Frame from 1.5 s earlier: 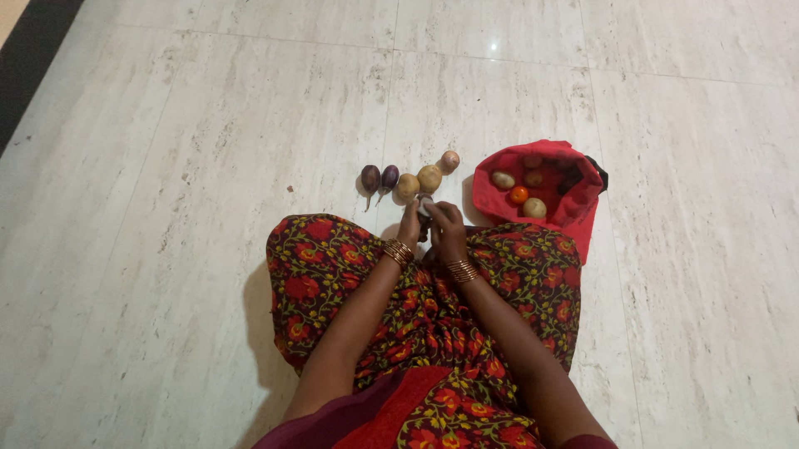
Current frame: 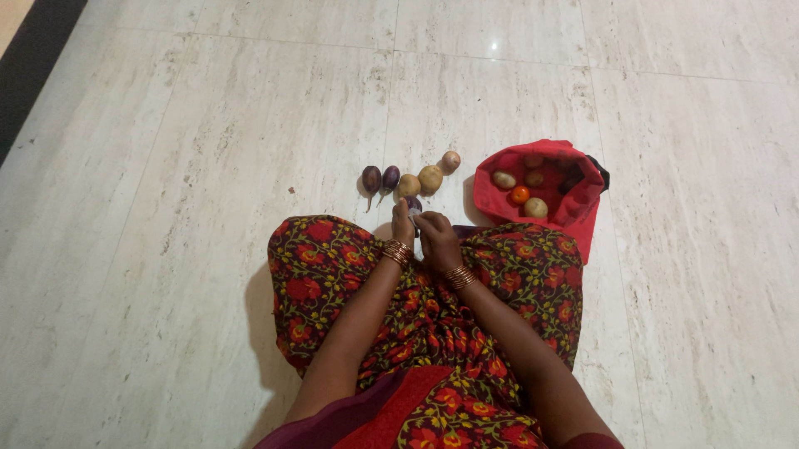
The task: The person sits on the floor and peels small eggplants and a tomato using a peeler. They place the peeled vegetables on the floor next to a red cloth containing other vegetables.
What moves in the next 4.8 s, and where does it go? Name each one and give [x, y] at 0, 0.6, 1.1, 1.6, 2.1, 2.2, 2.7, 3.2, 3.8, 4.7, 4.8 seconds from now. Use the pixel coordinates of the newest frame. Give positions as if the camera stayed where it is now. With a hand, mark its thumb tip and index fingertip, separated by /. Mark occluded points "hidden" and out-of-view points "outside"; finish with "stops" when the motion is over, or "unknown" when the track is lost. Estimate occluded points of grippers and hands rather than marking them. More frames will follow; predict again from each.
small purple eggplant: [415, 208] [431, 218] [420, 210] [419, 212] [438, 220] [438, 219] [422, 212] [419, 211] [437, 218] [436, 220] [429, 220]
small white wiping cloth: [416, 220] [431, 207] [421, 215] [419, 211] [443, 208] [444, 207] [420, 211] [419, 212] [445, 206] [441, 207] [430, 207]
left hand: [399, 193]/[411, 196] [420, 200]/[428, 202] [407, 192]/[423, 198] [405, 194]/[420, 201] [431, 203]/[437, 215] [431, 204]/[436, 219] [411, 197]/[423, 203] [406, 193]/[421, 199] [430, 203]/[436, 214] [431, 206]/[436, 215] [421, 201]/[427, 211]
right hand: [424, 231]/[415, 216] [442, 220]/[438, 202] [432, 231]/[424, 214] [431, 227]/[424, 211] [452, 217]/[445, 201] [452, 215]/[446, 200] [431, 226]/[425, 210] [429, 227]/[422, 211] [449, 213]/[445, 200] [448, 213]/[442, 201] [441, 221]/[435, 204]

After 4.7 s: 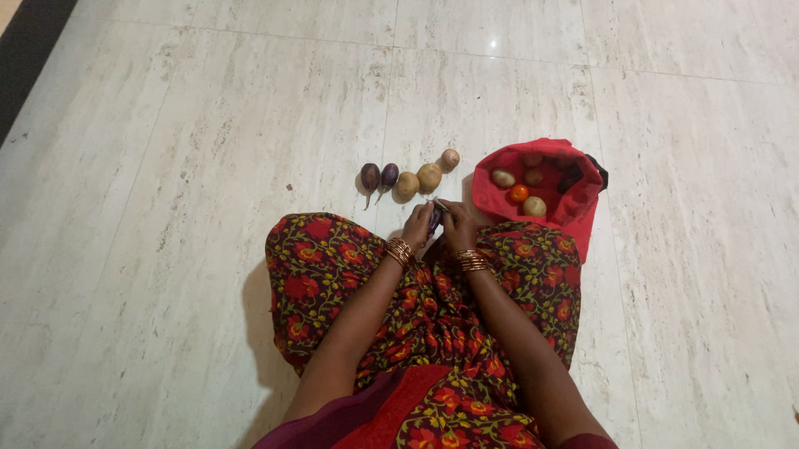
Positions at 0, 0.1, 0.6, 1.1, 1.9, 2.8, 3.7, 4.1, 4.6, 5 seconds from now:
small purple eggplant: [434, 218] [427, 217] [430, 218] [409, 206] [392, 169] [392, 159] [385, 162] [385, 163] [383, 155] [383, 155]
small white wiping cloth: [439, 205] [428, 205] [429, 205] [407, 219] [471, 203] [451, 206] [447, 207] [446, 208] [438, 225] [426, 221]
left hand: [429, 204]/[434, 213] [419, 198]/[425, 209] [422, 198]/[432, 208] [394, 195]/[403, 191] [403, 171]/[390, 160] [394, 154]/[392, 152] [384, 160]/[381, 154] [382, 154]/[377, 151] [482, 160]/[485, 155] [510, 199]/[508, 194]
right hand: [446, 211]/[441, 198] [439, 218]/[433, 202] [441, 217]/[436, 201] [419, 238]/[407, 220] [480, 210]/[470, 201] [462, 212]/[453, 204] [459, 213]/[449, 204] [456, 215]/[447, 205] [449, 229]/[442, 225] [437, 230]/[430, 224]

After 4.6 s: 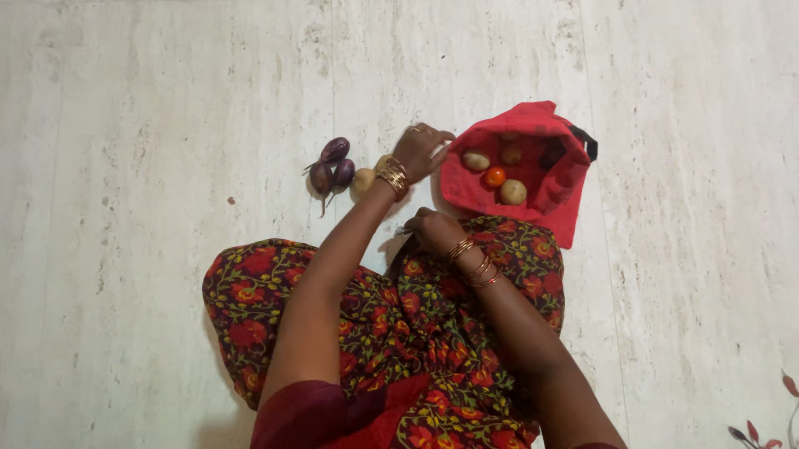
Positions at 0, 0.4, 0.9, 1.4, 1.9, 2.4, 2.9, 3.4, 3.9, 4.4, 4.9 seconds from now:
small white wiping cloth: [403, 229] [391, 223] [391, 225] [394, 213] [396, 201] [392, 193] [378, 196] [374, 211] [373, 215] [394, 195] [385, 209]
red tomato: [494, 177] [484, 166] [469, 151] [452, 133] [354, 199] [376, 198] [381, 207] [374, 203] [375, 201] [385, 208] [384, 208]
left hand: [447, 149]/[450, 142] [487, 181]/[484, 174] [491, 187]/[493, 181] [463, 144]/[451, 118] [367, 202]/[352, 187] [391, 206]/[377, 186] [399, 214]/[386, 194] [394, 210]/[377, 190] [391, 204]/[375, 186] [399, 216]/[388, 192] [395, 217]/[387, 194]
right hand: [417, 232]/[408, 228] [404, 233]/[396, 225] [402, 238]/[392, 224] [406, 207]/[400, 204] [406, 207]/[400, 200] [403, 203]/[394, 183] [402, 205]/[384, 192] [389, 216]/[375, 205] [390, 221]/[375, 211] [405, 204]/[395, 189] [399, 214]/[387, 205]

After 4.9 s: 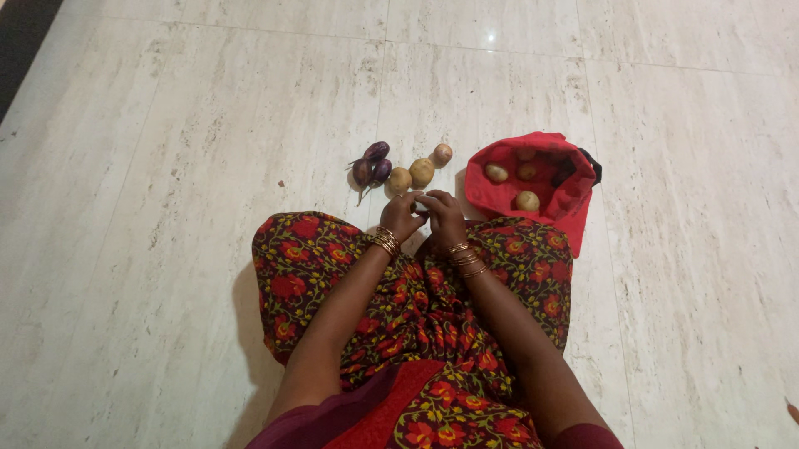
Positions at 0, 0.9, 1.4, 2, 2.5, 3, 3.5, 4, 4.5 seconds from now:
left hand: [426, 215]/[422, 193] [430, 215]/[420, 186] [419, 206]/[404, 182] [426, 213]/[413, 187] [419, 214]/[410, 194] [422, 211]/[410, 195] [431, 214]/[419, 197] stops

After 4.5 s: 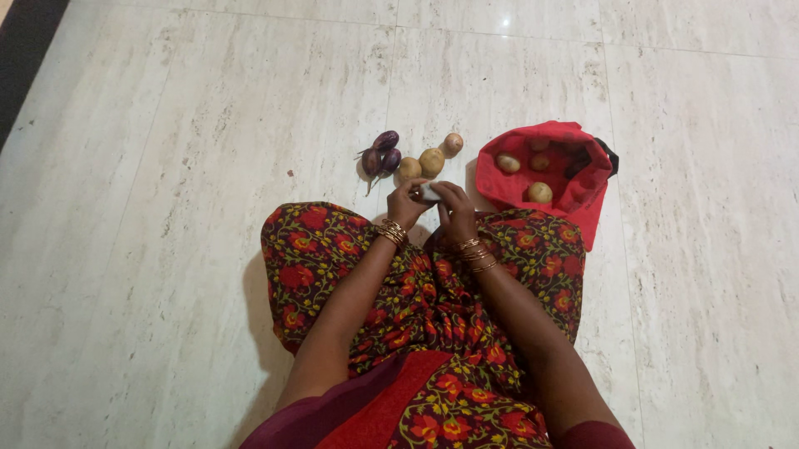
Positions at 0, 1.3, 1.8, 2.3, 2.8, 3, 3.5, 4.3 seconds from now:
small white wiping cloth: [429, 192] [443, 181] [419, 192] [440, 184] [444, 184] [441, 181] [424, 191] [422, 190]
red tomato: hidden [435, 195] [423, 183] [431, 189] [435, 191] [433, 189] [422, 186] hidden
right hand: [443, 204]/[435, 186] [449, 188]/[442, 177] [434, 205]/[427, 187] [447, 193]/[442, 179] [449, 192]/[445, 178] [449, 192]/[446, 177] [442, 201]/[432, 185] [438, 204]/[429, 189]

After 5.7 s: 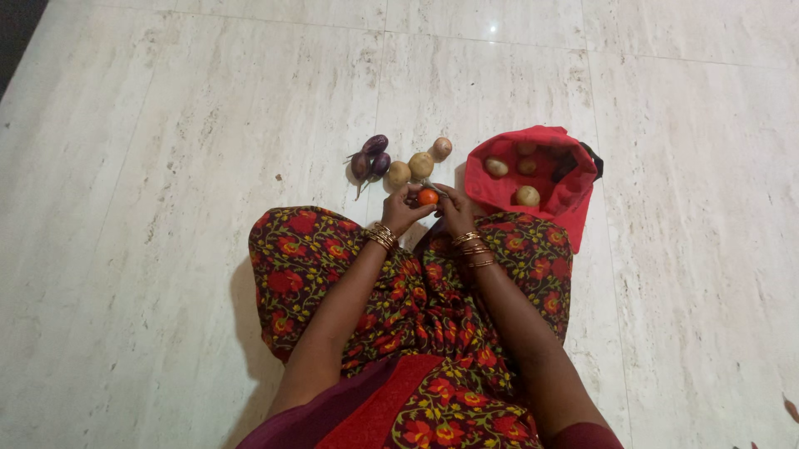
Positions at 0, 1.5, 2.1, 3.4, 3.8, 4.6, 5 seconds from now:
small white wiping cloth: [432, 188] [422, 192] [411, 197] [433, 188] [417, 188] [424, 189] [424, 192]
red tomato: [427, 197] hidden [414, 190] [429, 200] [411, 191] stops
right hand: [440, 193]/[433, 183] [437, 203]/[429, 190] [426, 211]/[417, 197] [441, 196]/[434, 185] [432, 204]/[425, 189] [438, 200]/[431, 188] [440, 203]/[432, 191]

